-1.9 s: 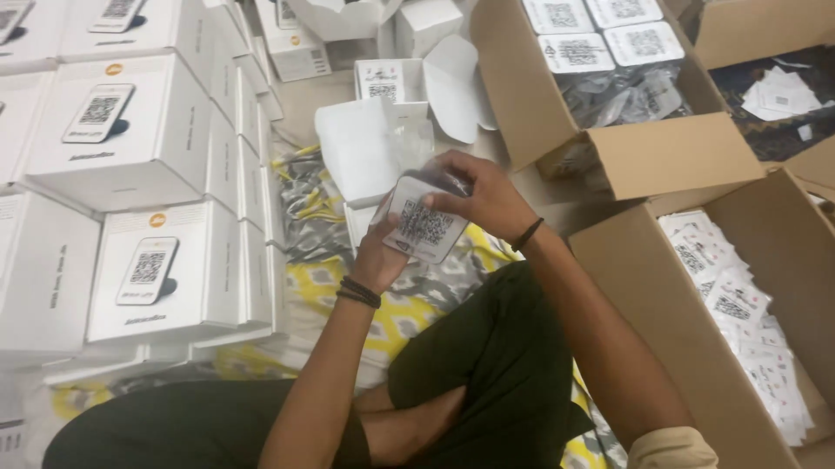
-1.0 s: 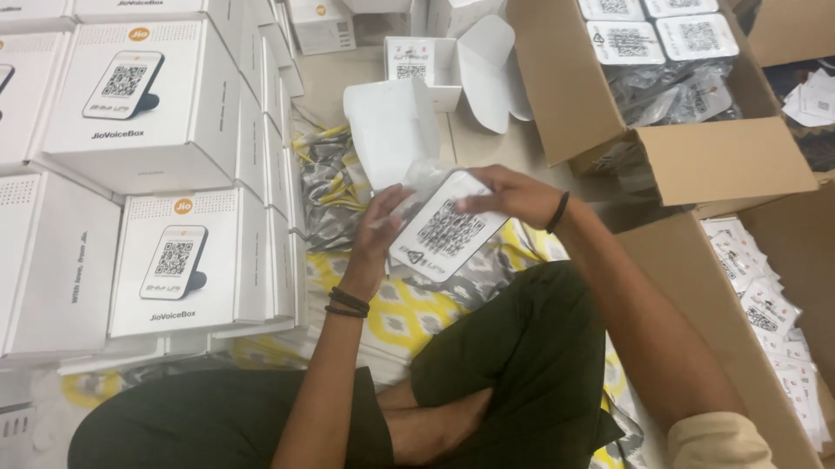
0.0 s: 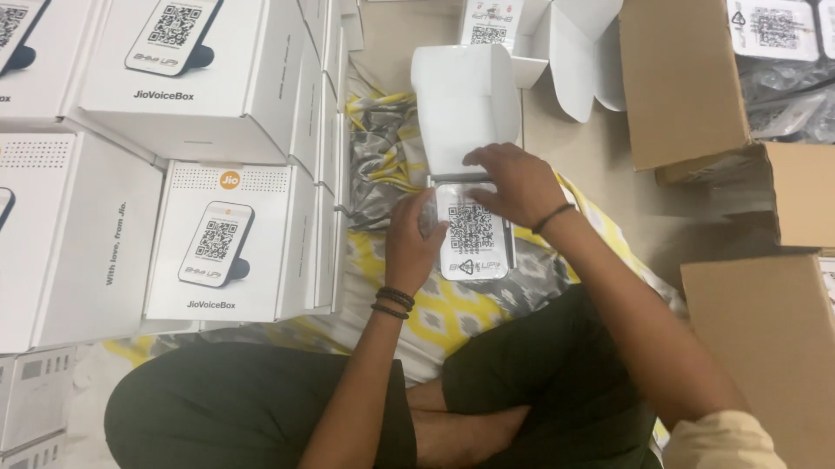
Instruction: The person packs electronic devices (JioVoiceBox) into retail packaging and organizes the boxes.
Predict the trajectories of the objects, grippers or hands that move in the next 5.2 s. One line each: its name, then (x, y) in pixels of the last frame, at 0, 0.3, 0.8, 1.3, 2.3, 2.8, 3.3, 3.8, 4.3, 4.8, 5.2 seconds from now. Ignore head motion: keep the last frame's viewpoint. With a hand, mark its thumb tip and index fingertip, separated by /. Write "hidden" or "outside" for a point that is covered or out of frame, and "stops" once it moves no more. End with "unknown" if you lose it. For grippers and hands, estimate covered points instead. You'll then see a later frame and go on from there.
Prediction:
white QR code card: hidden hidden hidden hidden hidden hidden outside outside (493, 223) (477, 210) (472, 215)
left hand: (447, 226)/(431, 190) (448, 227)/(430, 199) (462, 274)/(450, 220) (462, 263)/(457, 209) (727, 258)/(752, 233) (817, 360)/(824, 352) (830, 354)/outside (806, 245)/(804, 227) (469, 206)/(461, 171) (456, 241)/(461, 199) (425, 119)/(415, 104)
right hand: (470, 197)/(471, 162) (479, 285)/(486, 220) (478, 281)/(501, 205) (485, 268)/(504, 209) (739, 249)/(758, 218) (755, 408)/(797, 383) outside outside (510, 243)/(516, 223) (487, 238)/(506, 199) (538, 116)/(533, 112)

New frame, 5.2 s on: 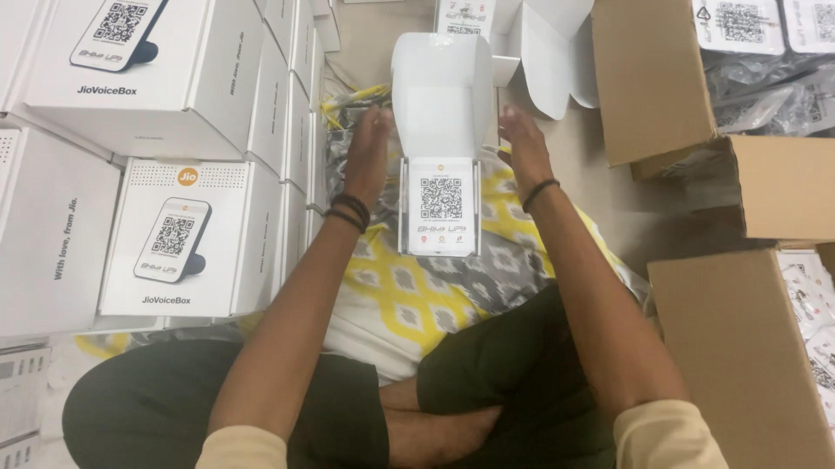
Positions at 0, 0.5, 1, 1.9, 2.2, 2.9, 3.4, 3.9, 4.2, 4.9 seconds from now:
white JioVoiceBox retail box: (440, 198) (438, 195) (441, 195) (445, 197) (446, 200) (445, 205) (440, 213) (432, 224) (449, 213) (445, 195)
left hand: (392, 117)/(385, 102) (391, 154)/(391, 127) (398, 221)/(401, 203) (397, 211)/(390, 188) (389, 217)/(392, 195) (422, 249)/(408, 176) (388, 272)/(406, 216) (396, 304)/(407, 234) (417, 246)/(397, 189) (420, 189)/(397, 159)
right hand: (507, 112)/(505, 109) (488, 150)/(494, 116) (470, 182)/(488, 123) (461, 195)/(477, 160) (466, 196)/(476, 161) (451, 260)/(480, 178) (471, 247)/(496, 188) (467, 253)/(476, 213) (511, 225)/(499, 195) (505, 183)/(492, 171)

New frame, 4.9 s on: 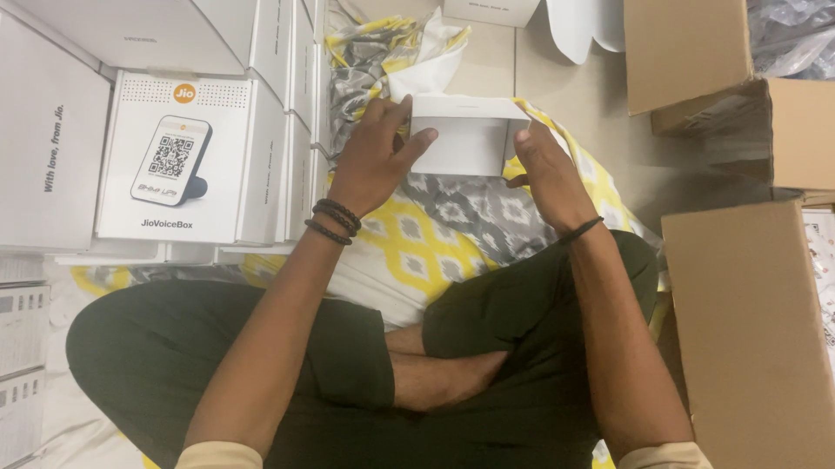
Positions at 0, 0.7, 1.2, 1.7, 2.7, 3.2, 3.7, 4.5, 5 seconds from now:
white JioVoiceBox retail box: (462, 137) (458, 140) (434, 155) (110, 156) stops
white JioVoiceBox retail box: hidden hidden hidden hidden outside outside (458, 147) (453, 199) (451, 196)
left hand: (435, 133)/(410, 104) (428, 163)/(403, 108) (392, 234)/(324, 136) (99, 257)/(16, 223) unknown
right hand: (525, 128)/(509, 119) (483, 165)/(501, 120) (459, 240)/(519, 140) (216, 262)/(195, 203) outside (50, 162)/outside (457, 222)/(516, 186) (478, 177)/(482, 170) (485, 171)/(480, 163)

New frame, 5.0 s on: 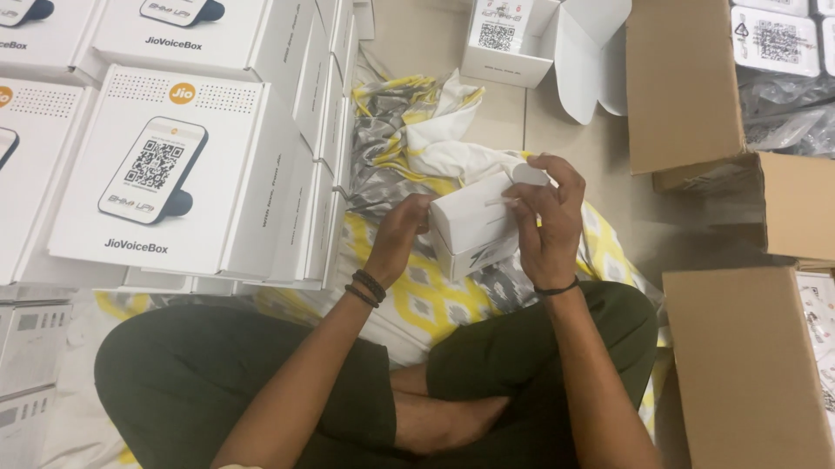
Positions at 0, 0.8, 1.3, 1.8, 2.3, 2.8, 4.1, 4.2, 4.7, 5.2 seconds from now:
white JioVoiceBox retail box: (478, 224) (463, 232) (477, 227) (485, 223) (490, 215) (498, 212) (490, 197) (494, 196) (485, 213) (485, 213)
plastic-wrapped QR speaker device: (775, 42) (775, 42) (775, 42) (775, 42) (775, 42) (775, 42) hidden hidden hidden (708, 70)
left hand: (421, 201)/(440, 203) (430, 271)/(425, 266) (443, 234)/(430, 208) (445, 240)/(434, 217) (484, 233)/(490, 224) (495, 215)/(509, 205) (494, 205)/(495, 200) (532, 196)/(527, 186) (676, 84)/(668, 69) (670, 84)/(666, 65)
right hand: (514, 202)/(510, 194) (433, 308)/(417, 264) (500, 230)/(496, 220) (539, 184)/(525, 179) (538, 177)/(525, 176) (621, 67)/(630, 51) (514, 259)/(511, 251) (536, 246)/(533, 225) (734, 79)/(712, 80) (713, 68)/(696, 86)

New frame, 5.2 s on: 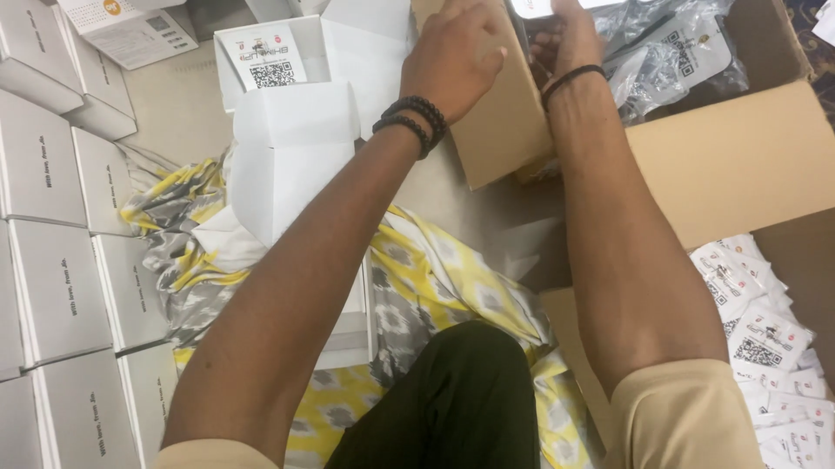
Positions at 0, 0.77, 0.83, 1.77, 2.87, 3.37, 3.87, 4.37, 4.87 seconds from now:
plastic-wrapped QR speaker device: (555, 4) (360, 251) (337, 293) (317, 321) (355, 328) stops
white QR code card: hidden hidden hidden hidden hidden hidden (751, 400) outside (411, 309)
left hand: (499, 54)/(487, 30) (340, 279)/(341, 231) (312, 317)/(317, 272) (309, 348)/(280, 311) (696, 382)/(719, 341) (781, 395)/(797, 378) (772, 399)/(782, 382) (828, 396)/(820, 337) (386, 320)/(374, 303)
right hand: outside/(554, 23) (421, 253)/(406, 232) (396, 280)/(381, 262) (358, 314)/(396, 309) (759, 403)/(763, 380) (705, 418)/(722, 367) (697, 387)/(724, 361) outside (444, 300)/(465, 251)

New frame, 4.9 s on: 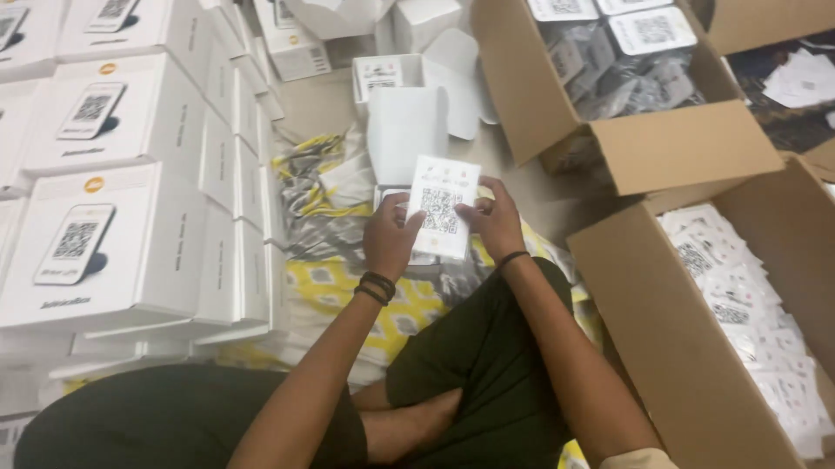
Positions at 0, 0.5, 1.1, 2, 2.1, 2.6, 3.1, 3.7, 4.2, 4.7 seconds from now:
white JioVoiceBox retail box: (402, 215) (402, 215) (402, 215) (411, 227) (412, 228) (418, 232) (404, 236) stops
white QR code card: (441, 207) (404, 234) (405, 236) (405, 236) (405, 236) hidden hidden hidden hidden hidden
left hand: (426, 212)/(418, 207) (392, 240)/(372, 227) (367, 159)/(358, 154) (377, 223)/(371, 190) (380, 224)/(371, 189) (366, 249)/(370, 204) (354, 243)/(369, 203) (385, 271)/(389, 246) (383, 275)/(360, 237) (364, 229)/(356, 215)
right hand: (461, 210)/(475, 184) (419, 233)/(436, 203) (458, 149)/(454, 149) (441, 230)/(444, 188) (436, 230)/(444, 189) (444, 241)/(442, 199) (436, 293)/(440, 289) (448, 307)/(452, 299) (429, 277)/(437, 245) (433, 233)/(443, 196)

